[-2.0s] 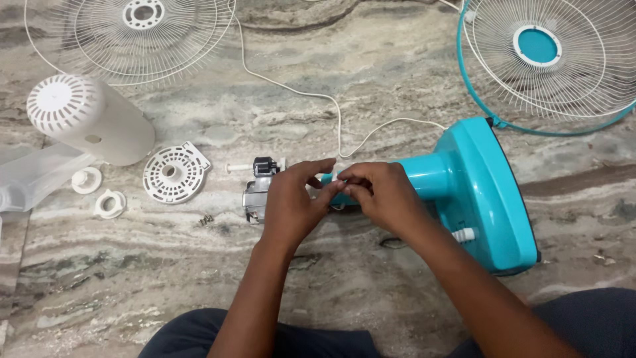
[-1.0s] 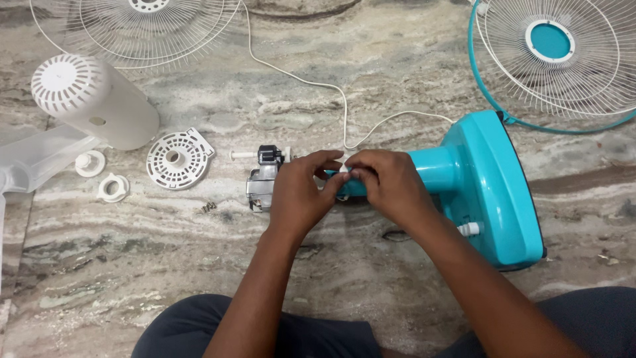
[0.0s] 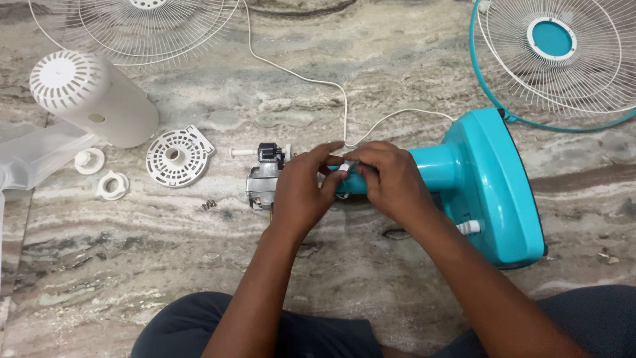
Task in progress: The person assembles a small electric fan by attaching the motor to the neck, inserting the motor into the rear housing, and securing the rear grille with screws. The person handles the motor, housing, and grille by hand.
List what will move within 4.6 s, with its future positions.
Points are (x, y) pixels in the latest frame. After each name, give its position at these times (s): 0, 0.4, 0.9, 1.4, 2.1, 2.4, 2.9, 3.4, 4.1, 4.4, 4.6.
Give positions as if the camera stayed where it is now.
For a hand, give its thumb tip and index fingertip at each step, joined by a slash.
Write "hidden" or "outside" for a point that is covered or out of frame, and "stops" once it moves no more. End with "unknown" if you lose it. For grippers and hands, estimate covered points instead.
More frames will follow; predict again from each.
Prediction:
left hand: (345, 174)/(343, 141) (338, 167)/(339, 145) (337, 174)/(331, 144) (346, 179)/(342, 135) (344, 182)/(345, 144) (330, 168)/(330, 139) (347, 180)/(342, 137) (344, 169)/(341, 140) (332, 163)/(331, 142) (349, 180)/(343, 136) (338, 178)/(350, 137)
right hand: (361, 167)/(347, 157) (360, 172)/(349, 164) (373, 166)/(353, 151) (356, 173)/(348, 144) (355, 165)/(348, 149) (350, 173)/(347, 160) (358, 170)/(344, 142) (352, 174)/(345, 157) (359, 164)/(349, 152) (369, 156)/(353, 144) (369, 158)/(357, 148)

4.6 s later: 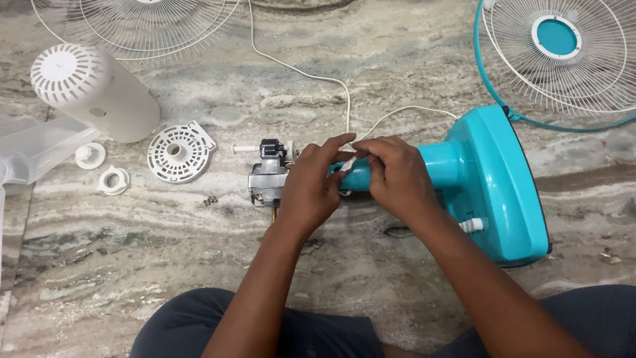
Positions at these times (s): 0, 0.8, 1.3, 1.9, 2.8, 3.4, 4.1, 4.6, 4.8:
left hand: (340, 176)/(352, 135) (334, 168)/(335, 160) (336, 169)/(331, 169) (349, 173)/(334, 155) (340, 178)/(353, 156) (330, 166)/(342, 156) (328, 162)/(335, 158) (333, 166)/(336, 157) (334, 167)/(337, 158)
right hand: (372, 156)/(359, 146) (355, 178)/(348, 160) (355, 166)/(353, 160) (362, 169)/(352, 163) (362, 166)/(349, 146) (349, 172)/(349, 147) (351, 170)/(357, 156) (349, 178)/(348, 157) (349, 174)/(347, 156)

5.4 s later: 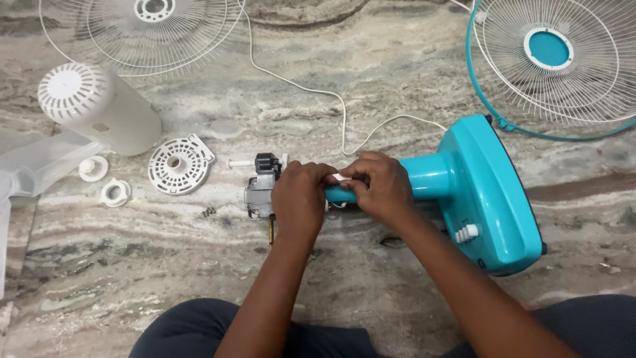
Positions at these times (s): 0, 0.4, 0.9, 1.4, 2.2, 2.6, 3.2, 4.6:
teal fan base with neck: (473, 191) (473, 193) (473, 196) (459, 199) (473, 196) (508, 197) (538, 218) (504, 217)
small white wing knob: (341, 178) (342, 176) (332, 180) (332, 180) (344, 179) (356, 171) (372, 175) hidden
metal fan motor with shaft: (260, 195) (260, 195) (260, 195) (257, 199) (271, 200) (276, 211) (283, 208) (284, 211)
left hand: (321, 175)/(333, 172) (333, 175)/(333, 169) (224, 163)/(223, 164) (242, 182)/(237, 181) (283, 223)/(259, 177) (284, 202)/(262, 218) (273, 184)/(273, 211) (275, 187)/(275, 212)
right hand: (342, 183)/(343, 174) (340, 186)/(339, 162) (342, 187)/(357, 161) (341, 228)/(350, 172) (372, 198)/(357, 173) (377, 203)/(366, 172) (405, 217)/(395, 196) (313, 235)/(321, 194)

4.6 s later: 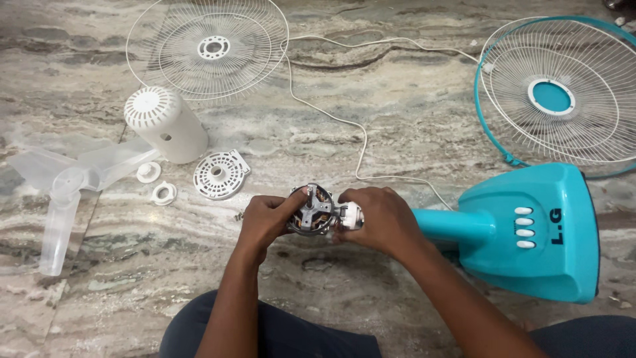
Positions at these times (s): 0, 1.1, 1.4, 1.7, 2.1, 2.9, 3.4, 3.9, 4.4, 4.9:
teal fan base with neck: (507, 230) (519, 220) (517, 215) (511, 211) (514, 216) (515, 230) (526, 235) (528, 230) (526, 231) (523, 225)
metal fan motor with shaft: (312, 210) (316, 200) (316, 206) (317, 203) (323, 198) (335, 186) (340, 184) (336, 190) (333, 191) (328, 195)
white cylindrical motor housing: (166, 124) (166, 124) (166, 124) (163, 107) (172, 84) (241, 184) (221, 178) (259, 208) (270, 207) (287, 209)
left hand: (304, 193)/(302, 216) (180, 148)/(114, 148) (187, 136)/(103, 135) (187, 127)/(107, 122) (160, 113)/(114, 131) (247, 240)/(233, 189) (209, 208)/(198, 176) (213, 174)/(240, 186) (236, 174)/(258, 200) (266, 181)/(290, 204)
right hand: (334, 238)/(343, 204) (342, 233)/(358, 207) (343, 238)/(357, 208) (339, 235)/(354, 203) (346, 231)/(360, 199) (354, 224)/(371, 195) (363, 224)/(379, 193) (361, 231)/(374, 201) (356, 230)/(372, 197) (354, 236)/(367, 202)

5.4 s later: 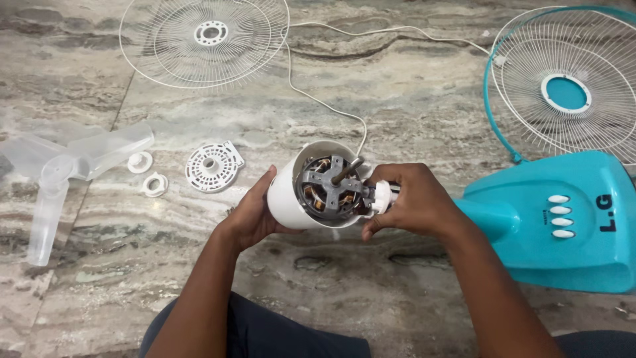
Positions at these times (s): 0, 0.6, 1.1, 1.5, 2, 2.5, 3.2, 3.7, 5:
teal fan base with neck: (543, 222) (548, 220) (549, 222) (545, 221) (544, 207) (533, 191) (539, 187) (540, 188) (548, 190)
metal fan motor with shaft: (331, 185) (325, 193) (323, 192) (322, 186) (323, 187) (317, 187) (324, 183) stops
white cylindrical motor housing: (303, 191) (313, 193) (314, 191) (309, 188) (313, 188) (310, 187) (315, 186) stops
left hand: (271, 168)/(303, 180) (270, 166)/(306, 180) (270, 163)/(292, 173) (269, 164)/(299, 168) (273, 163)/(300, 162) (265, 159)/(293, 154) (261, 161)/(293, 157) (265, 158)/(295, 158) (282, 194)/(287, 181)
right hand: (364, 238)/(369, 195) (360, 231)/(362, 190) (356, 226)/(367, 193) (353, 225)/(368, 188) (356, 216)/(368, 180) (356, 210)/(364, 185) (369, 208)/(371, 182) (370, 207)/(372, 182) (374, 205)/(378, 178)

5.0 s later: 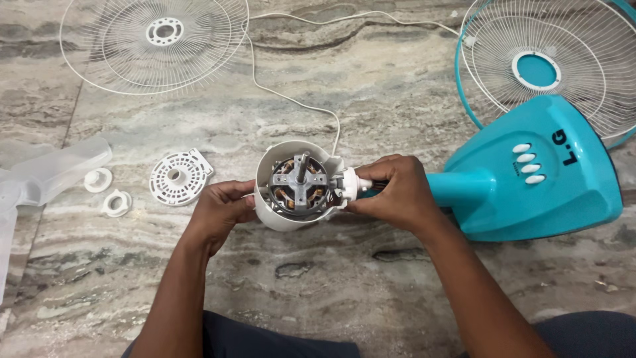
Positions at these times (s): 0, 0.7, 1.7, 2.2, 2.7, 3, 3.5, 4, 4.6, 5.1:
teal fan base with neck: (517, 177) (515, 169) (513, 175) (516, 179) (520, 176) (525, 178) (528, 181) (526, 186) (526, 198) (515, 196)
metal fan motor with shaft: (299, 183) (302, 186) (303, 181) (304, 183) (305, 183) (303, 184) (313, 183) (311, 185) (299, 196) (296, 198)
white cylindrical motor housing: (293, 192) (298, 200) (304, 198) (302, 197) (304, 195) (304, 194) (311, 194) (309, 196) (300, 195) (296, 200)
left hand: (256, 199)/(261, 186) (263, 204)/(267, 196) (268, 198)/(273, 193) (277, 224)/(275, 183) (298, 239)/(287, 183) (298, 239)/(287, 185) (307, 237)/(295, 191) (311, 237)/(290, 178) (307, 243)/(284, 185) (305, 245)/(286, 197)
right hand: (349, 204)/(352, 176) (350, 205)/(354, 176) (350, 201)/(355, 176) (347, 205)/(355, 177) (350, 206)/(357, 177) (358, 197)/(353, 180) (367, 201)/(360, 178) (386, 217)/(379, 168) (377, 229)/(371, 190) (378, 230)/(365, 190)

